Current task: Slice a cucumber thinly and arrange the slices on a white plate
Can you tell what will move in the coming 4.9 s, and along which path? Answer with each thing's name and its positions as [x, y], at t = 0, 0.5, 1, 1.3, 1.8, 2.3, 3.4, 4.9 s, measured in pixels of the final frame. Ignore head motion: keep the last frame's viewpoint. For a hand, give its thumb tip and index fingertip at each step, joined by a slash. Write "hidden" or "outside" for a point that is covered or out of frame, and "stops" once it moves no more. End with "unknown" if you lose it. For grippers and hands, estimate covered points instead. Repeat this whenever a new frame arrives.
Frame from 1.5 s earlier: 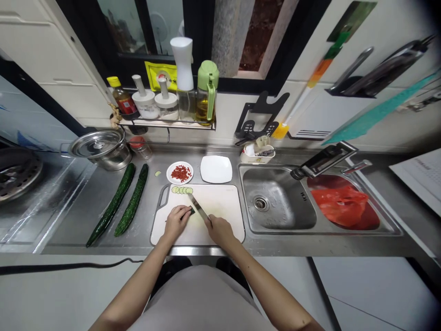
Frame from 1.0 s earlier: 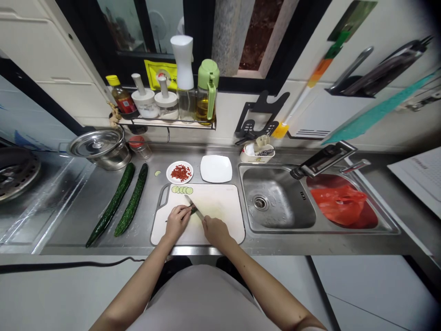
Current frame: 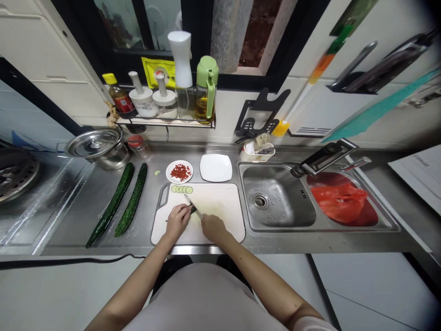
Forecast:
kitchen knife with black handle: [198, 212] [198, 214] [199, 215] [196, 212] [197, 213] [196, 211] [197, 214] [226, 215]
left hand: [189, 211]/[193, 208] [189, 211]/[193, 208] [189, 211]/[193, 208] [190, 211]/[193, 208] [189, 211]/[193, 207] [189, 211]/[193, 207] [189, 211]/[192, 209] [212, 206]/[213, 201]
right hand: [204, 220]/[204, 221] [205, 222]/[205, 223] [204, 221]/[204, 222] [202, 219]/[201, 220] [203, 219]/[202, 221] [201, 217]/[200, 219] [203, 220]/[201, 221] [227, 221]/[225, 207]

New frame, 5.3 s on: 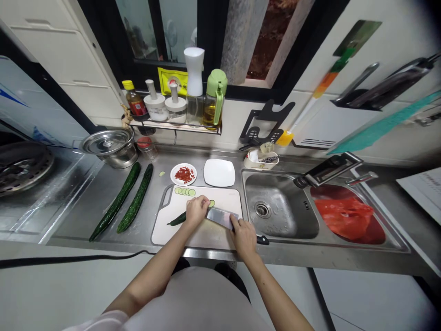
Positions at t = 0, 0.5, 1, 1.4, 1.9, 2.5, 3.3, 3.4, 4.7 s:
kitchen knife with black handle: [227, 221] [227, 221] [227, 220] [226, 219] [226, 215] [219, 214] [200, 215] [200, 215] [203, 223]
thin cucumber slice: [211, 203] [194, 194] stops
left hand: [209, 201]/[209, 203] [192, 192]/[192, 194] [192, 195]/[193, 192] [192, 194]/[194, 192] [180, 199]/[181, 197] [188, 211]/[190, 209] [191, 214]/[193, 211] [191, 214]/[193, 211] [192, 217]/[195, 214]
right hand: [232, 228]/[232, 215] [234, 229]/[234, 217] [234, 229]/[234, 217] [234, 228]/[233, 217] [232, 223]/[230, 220] [222, 220]/[221, 223] [206, 224]/[206, 223] [206, 224]/[206, 224] [210, 234]/[208, 231]

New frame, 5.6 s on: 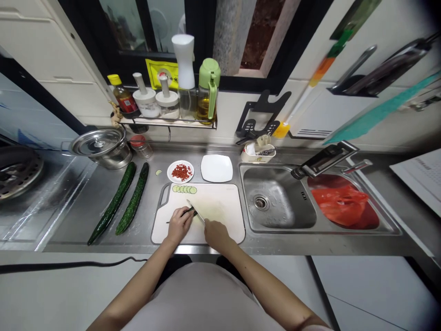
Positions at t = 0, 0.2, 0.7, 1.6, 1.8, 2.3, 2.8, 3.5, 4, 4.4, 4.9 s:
kitchen knife with black handle: [201, 218] [197, 213] [199, 216] [198, 216] [198, 215] [194, 211] [198, 216] [198, 215] [202, 215] [211, 217] [216, 213]
partly cut cucumber piece: [184, 215] [184, 216] [183, 215] [181, 215] [180, 215] [180, 220] [179, 222] [179, 217] [183, 223] [182, 224] [180, 227]
left hand: [191, 215]/[194, 211] [191, 215]/[195, 211] [192, 214]/[195, 211] [192, 214]/[195, 211] [192, 214]/[195, 211] [191, 214]/[195, 211] [191, 215]/[195, 211] [191, 213]/[194, 209] [191, 212]/[193, 210] [191, 212]/[192, 208] [194, 204]/[196, 199]
right hand: [207, 227]/[205, 224] [204, 220]/[202, 220] [206, 223]/[203, 222] [205, 222]/[203, 221] [205, 222]/[202, 221] [199, 217]/[197, 215] [206, 225]/[203, 222] [205, 223]/[203, 221] [209, 222]/[208, 222] [216, 221]/[214, 220] [221, 221]/[219, 208]

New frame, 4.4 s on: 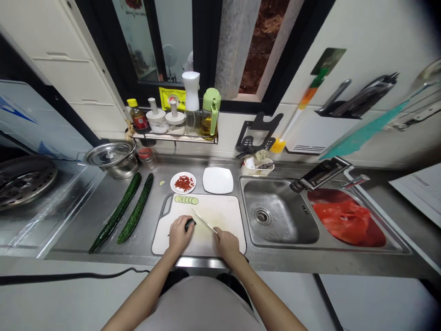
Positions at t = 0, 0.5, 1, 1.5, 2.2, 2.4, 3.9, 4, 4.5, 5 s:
kitchen knife with black handle: [211, 228] [216, 224] [221, 227] [223, 227] [229, 227] [229, 226] [228, 223] [226, 219] [207, 222] [200, 225]
partly cut cucumber piece: [185, 227] [185, 226] [188, 216] [188, 216] [188, 216] [188, 216] [188, 216] [188, 216] [188, 224] [189, 229]
thin cucumber slice: hidden [205, 215] [209, 217] [211, 218] [196, 202] stops
left hand: [192, 222]/[192, 218] [195, 214]/[197, 209] [206, 217]/[207, 214] [209, 217]/[209, 217] [194, 201]/[194, 198] [194, 200]/[194, 197] [192, 202]/[192, 198] [190, 205]/[190, 202] [192, 223]/[194, 221] [191, 224]/[194, 222]
right hand: [216, 233]/[214, 232] [221, 232]/[219, 219] [224, 234]/[221, 221] [226, 235]/[223, 222] [237, 235]/[235, 224] [237, 235]/[235, 223] [233, 228]/[231, 224] [230, 225]/[228, 224] [212, 228]/[211, 227] [206, 233]/[205, 233]

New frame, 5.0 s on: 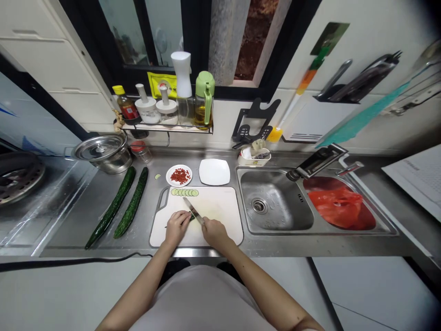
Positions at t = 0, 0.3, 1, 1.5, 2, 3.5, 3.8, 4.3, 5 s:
right hand: [204, 224]/[204, 224] [204, 224]/[202, 224] [206, 229]/[204, 228] [208, 232]/[206, 232] [205, 227]/[202, 227] [202, 225]/[199, 224] [203, 226]/[200, 225] [201, 225]/[199, 224] [205, 228]/[202, 226]

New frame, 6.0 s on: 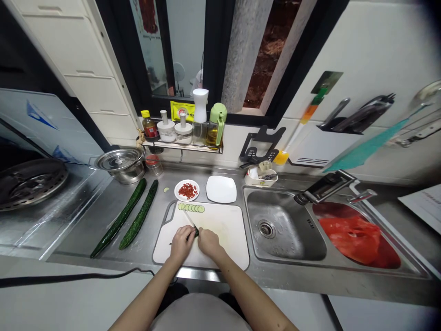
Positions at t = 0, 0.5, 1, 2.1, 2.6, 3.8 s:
kitchen knife with black handle: [196, 228] [210, 235] [217, 233] [227, 234] [227, 235] [227, 232]
partly cut cucumber piece: [186, 236] [191, 239] [196, 231] [196, 231] [196, 231] [161, 205]
thin cucumber slice: hidden hidden [207, 222] [203, 210] stops
left hand: [194, 232]/[196, 232] [191, 229]/[191, 223] [204, 221]/[206, 217] [201, 208]/[201, 206] [202, 207]/[201, 207] [165, 209]/[160, 202]
right hand: [202, 235]/[199, 233] [218, 242]/[215, 242] [221, 239]/[219, 226] [234, 245]/[232, 232] [234, 245]/[232, 232] [232, 241]/[231, 230]

